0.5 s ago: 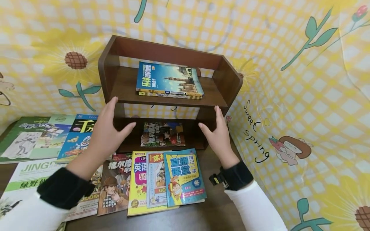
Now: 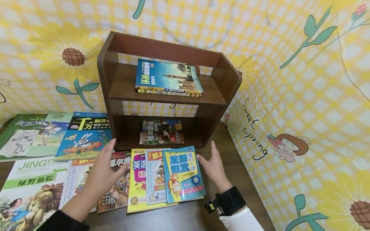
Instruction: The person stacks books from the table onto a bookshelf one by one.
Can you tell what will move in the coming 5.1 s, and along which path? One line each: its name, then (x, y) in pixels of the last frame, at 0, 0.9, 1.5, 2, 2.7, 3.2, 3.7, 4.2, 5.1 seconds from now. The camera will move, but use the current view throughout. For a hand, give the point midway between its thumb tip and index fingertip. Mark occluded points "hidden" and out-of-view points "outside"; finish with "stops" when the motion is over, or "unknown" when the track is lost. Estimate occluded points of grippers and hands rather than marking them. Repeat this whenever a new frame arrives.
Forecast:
light blue and yellow cartoon book: (183, 175) (182, 175) hidden hidden (178, 176) (177, 176) (175, 177) (175, 176) (162, 193)
left hand: (118, 150) (125, 179) (130, 186) (131, 189) (132, 191) (130, 191) (128, 190) (132, 184) (136, 185)
right hand: (200, 147) (187, 173) unknown

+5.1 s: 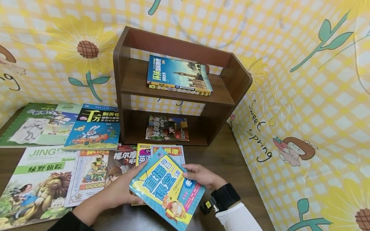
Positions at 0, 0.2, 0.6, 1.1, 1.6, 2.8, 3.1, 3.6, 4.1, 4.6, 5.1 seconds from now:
light blue and yellow cartoon book: (168, 187) (167, 188) (166, 185) (161, 166) (158, 152) (159, 151) (160, 152) (161, 149) (162, 146) (163, 145) (164, 143)
left hand: (142, 178) (143, 179) (141, 176) (135, 164) (132, 155) (131, 155) (133, 157) (136, 154) (137, 151) (140, 150) (140, 148)
right hand: (173, 170) (172, 169) (172, 165) (183, 149) (179, 152) (175, 159) (177, 158) (178, 156) (175, 153) stops

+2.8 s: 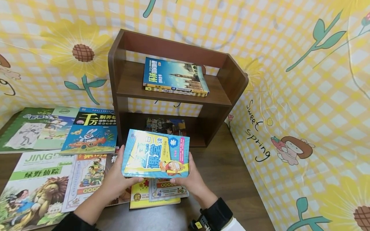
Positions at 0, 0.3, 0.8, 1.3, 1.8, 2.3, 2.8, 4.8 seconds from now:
light blue and yellow cartoon book: (157, 153) (158, 154) (159, 151) (160, 148) (161, 146) (162, 145) (164, 141) (166, 130)
left hand: (129, 158) (131, 160) (133, 157) (135, 154) (138, 152) (138, 151) (139, 147) (148, 136)
right hand: (173, 161) (175, 159) (176, 158) (173, 154) (173, 154) (174, 152) (177, 150) (178, 140)

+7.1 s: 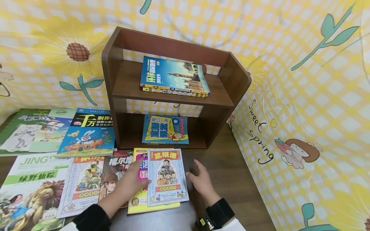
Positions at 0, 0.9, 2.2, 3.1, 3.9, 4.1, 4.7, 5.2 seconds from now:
white cartoon book with red title banner: (166, 176) (168, 174) (171, 174) (173, 173) (158, 168) (157, 176) (157, 189) (157, 179)
left hand: (141, 168) (151, 177) (149, 182) (154, 177) (137, 177) (129, 174) (124, 170) (125, 172)
right hand: (185, 165) (184, 179) (189, 182) (187, 181) (171, 172) (171, 174) (173, 176) (177, 164)

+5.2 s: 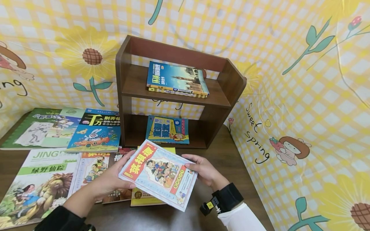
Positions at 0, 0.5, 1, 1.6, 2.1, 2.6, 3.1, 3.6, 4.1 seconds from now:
white cartoon book with red title banner: (159, 174) (157, 167) (151, 152) (155, 144) (167, 114) (170, 95) (173, 89) (175, 86) (177, 82)
left hand: (130, 164) (129, 162) (123, 155) (124, 148) (135, 117) (145, 95) (148, 91) (151, 86) (153, 85)
right hand: (178, 159) (183, 150) (179, 154) (179, 153) (191, 126) (191, 104) (191, 98) (190, 94) (190, 90)

